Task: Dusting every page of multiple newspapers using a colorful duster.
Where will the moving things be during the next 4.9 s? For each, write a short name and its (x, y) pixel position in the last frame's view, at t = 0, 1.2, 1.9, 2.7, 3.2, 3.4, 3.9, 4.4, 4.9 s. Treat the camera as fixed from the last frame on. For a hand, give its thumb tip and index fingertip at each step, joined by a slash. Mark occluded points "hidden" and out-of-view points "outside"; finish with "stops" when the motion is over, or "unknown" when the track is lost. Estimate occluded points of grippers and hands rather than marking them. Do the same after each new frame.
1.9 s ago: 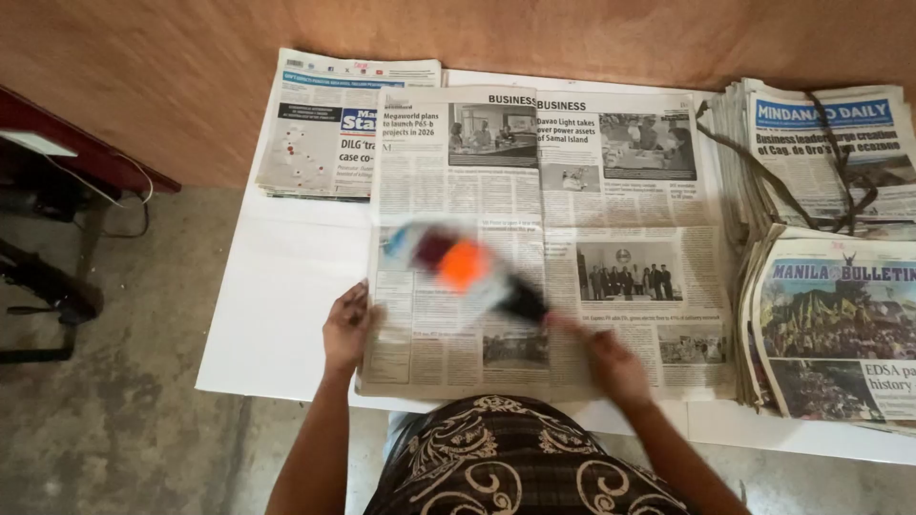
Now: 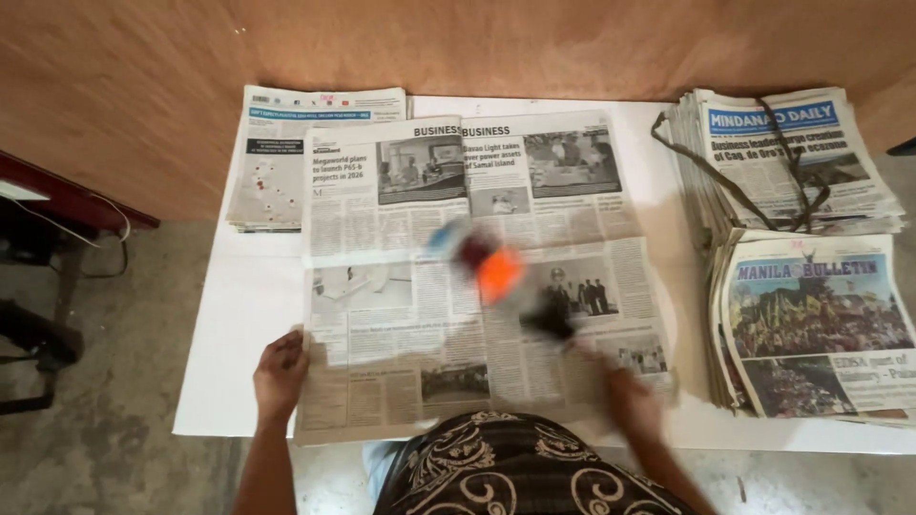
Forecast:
multicolored feather duster: (511, 286) (505, 293) (661, 245) (637, 225) (759, 192) (787, 188) (730, 152) (633, 199) (589, 185)
Manila Standard newspaper with ICC mistrial headline: (477, 272) (497, 255) (495, 255) (496, 259) (498, 261) (496, 262) (488, 269) (505, 259) (500, 244)
left hand: (307, 356)/(302, 348) (331, 329)/(328, 335) (332, 330)/(328, 335) (334, 331)/(329, 329) (452, 343)/(450, 321) (494, 363)/(496, 345) (580, 317)/(572, 272) (404, 284)/(387, 277) (354, 328)/(337, 325)
right hand: (626, 371)/(620, 350) (599, 395)/(594, 378) (649, 352)/(670, 361) (643, 353)/(649, 355) (649, 320)/(672, 308) (652, 320)/(668, 305) (569, 332)/(602, 329) (593, 318)/(593, 320) (585, 295)/(580, 285)

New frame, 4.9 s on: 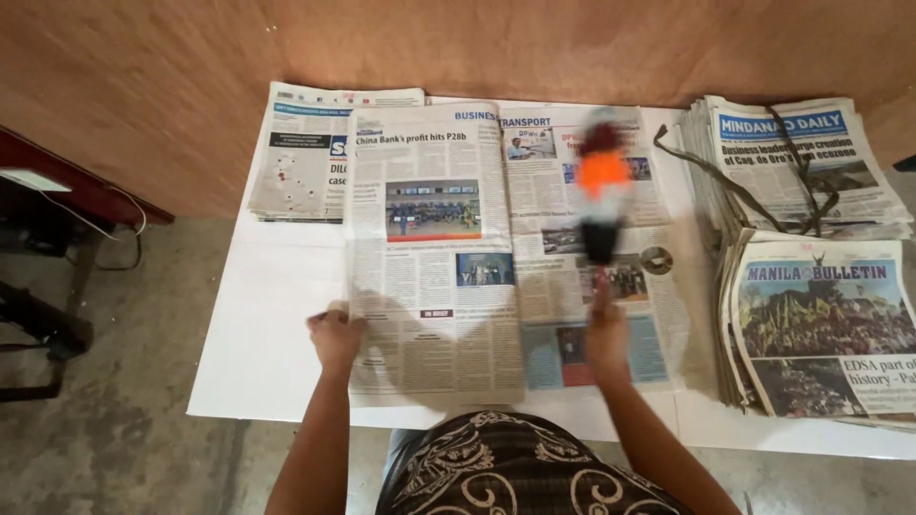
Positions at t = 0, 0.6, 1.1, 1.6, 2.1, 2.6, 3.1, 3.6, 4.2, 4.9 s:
multicolored feather duster: (603, 193) (649, 180) (489, 173) (449, 346) (515, 291) (714, 242) (702, 213) (678, 146) (680, 138) (774, 152)
Manila Standard newspaper with ICC mistrial headline: (511, 250) (517, 251) (514, 250) (514, 252) (512, 258) (512, 258) (512, 252) (493, 258) (497, 265) (540, 253)
left hand: (364, 325)/(348, 321) (369, 332)/(351, 337) (370, 334)/(353, 341) (358, 329)/(351, 338) (360, 328)/(351, 341) (359, 333)/(350, 348) (359, 329)/(348, 340) (479, 300)/(467, 270) (568, 278)/(547, 221) (420, 272)/(414, 272)
right hand: (595, 301)/(590, 290) (630, 287)/(647, 252) (563, 275)/(564, 265) (577, 397)/(574, 391) (606, 407)/(599, 400) (692, 364)/(702, 375) (673, 332)/(686, 349) (573, 302)/(612, 312) (557, 336)/(611, 349) (686, 321)/(705, 340)

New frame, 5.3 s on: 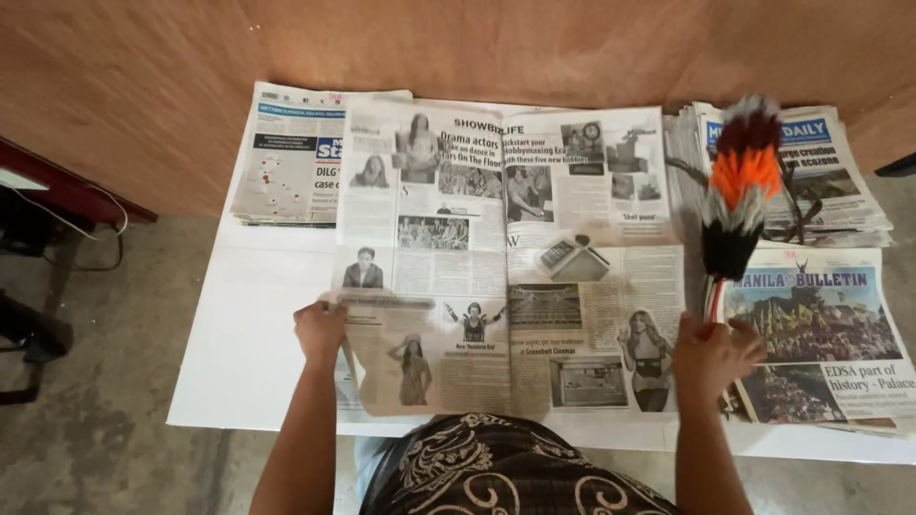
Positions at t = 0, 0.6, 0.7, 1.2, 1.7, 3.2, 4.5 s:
multicolored feather duster: (739, 197) (435, 259) (505, 221) (441, 224) (631, 193) (689, 234) (646, 202)
Manila Standard newspaper with ICC mistrial headline: (507, 257) (526, 259) (526, 263) (522, 264) (522, 265) (491, 268) (530, 282)
left hand: (344, 309)/(331, 309) (377, 327)/(360, 310) (380, 328)/(363, 311) (397, 334)/(356, 310) (394, 333)/(355, 317) (340, 319)/(338, 322) (453, 343)/(436, 341)
right hand: (688, 315)/(711, 332) (527, 334)/(519, 329) (570, 313)/(569, 309) (531, 309)/(524, 295) (635, 307)/(636, 310) (655, 347)/(677, 360) (628, 315)/(623, 319)

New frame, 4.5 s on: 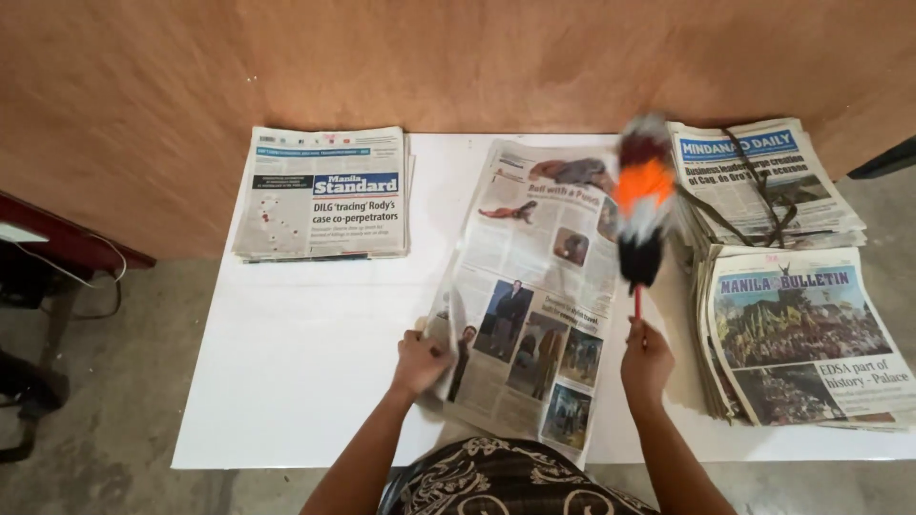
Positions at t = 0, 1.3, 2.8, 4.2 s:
multicolored feather duster: (643, 212) (568, 313) (521, 300) (532, 259)
Manila Standard newspaper with ICC mistrial headline: (532, 293) (531, 288) (521, 303) (528, 251)
left hand: (459, 357)/(441, 356) (432, 359)/(394, 327) (418, 340)/(440, 340) (500, 355)/(499, 318)
right hand: (631, 323)/(626, 327) (648, 406)/(640, 390) (616, 370)/(612, 357) (595, 351)/(586, 339)

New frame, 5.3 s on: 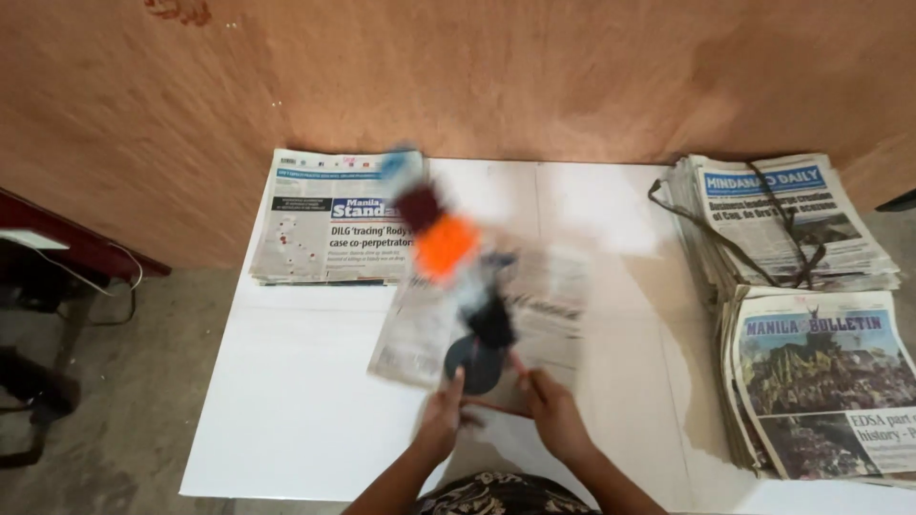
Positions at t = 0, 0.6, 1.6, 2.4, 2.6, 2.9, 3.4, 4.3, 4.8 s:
multicolored feather duster: (459, 272) (562, 274) (423, 238) (502, 280) (531, 291) (651, 322) outside outside (754, 337)
Manila Standard newspaper with ICC mistrial headline: (479, 322) (476, 361) (351, 254) (344, 231) (348, 215) stops
Manila Bulletin newspaper: (830, 383) (830, 383) (830, 383) (830, 383) (830, 383) (830, 383) (830, 383) (789, 341) (760, 362)
left hand: (455, 374)/(470, 390) (448, 419)/(454, 418) (339, 307)/(352, 308) (338, 289)/(357, 293) (351, 287)/(363, 313) (386, 323)/(402, 347) (659, 366)/(666, 386) (715, 391)/(710, 390) (658, 389)/(653, 382)
right hand: (530, 387)/(524, 385) (587, 379)/(589, 386) (437, 340)/(429, 342) (457, 375)/(450, 386) (471, 388)/(462, 398) (543, 406)/(521, 423) outside (884, 468)/(880, 465) (759, 450)/(731, 454)

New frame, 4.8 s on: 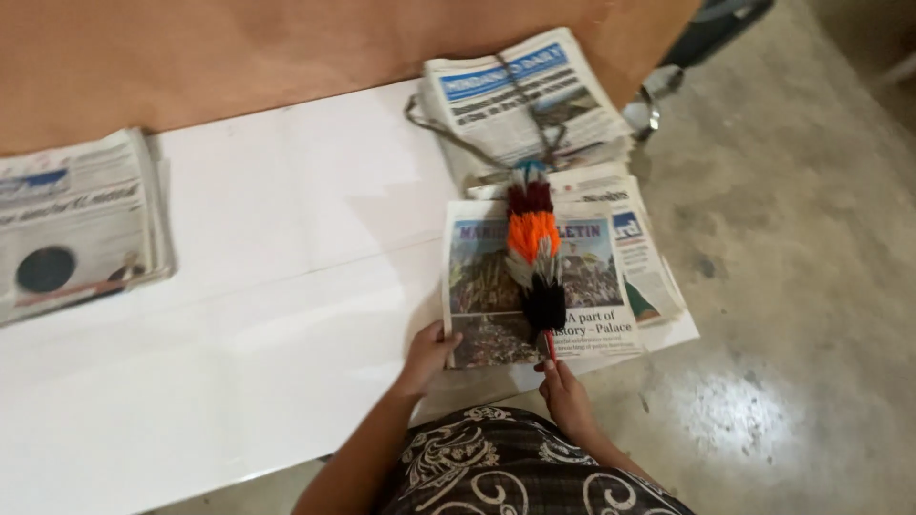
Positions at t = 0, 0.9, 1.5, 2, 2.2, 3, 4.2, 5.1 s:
multicolored feather duster: (537, 257) (451, 226) (373, 282) (375, 270) (377, 266) (381, 269) (376, 272) (338, 213)
Manila Bulletin newspaper: (538, 282) (360, 299) (358, 302) (346, 297) (347, 296) (350, 298) (359, 304) (323, 286)
left hand: (455, 334)/(458, 326) (288, 363)/(263, 341) (281, 357)/(272, 336) (281, 357)/(276, 331) (276, 359)/(263, 320) (277, 360)/(278, 318) (311, 361)/(287, 319) (205, 256)/(169, 244)
right hand: (550, 364)/(533, 374) (484, 326)/(483, 300) (428, 383)/(426, 357) (429, 364)/(427, 350) (428, 361)/(427, 347) (429, 360)/(431, 348) (426, 364)/(426, 351) (377, 355)/(381, 330)

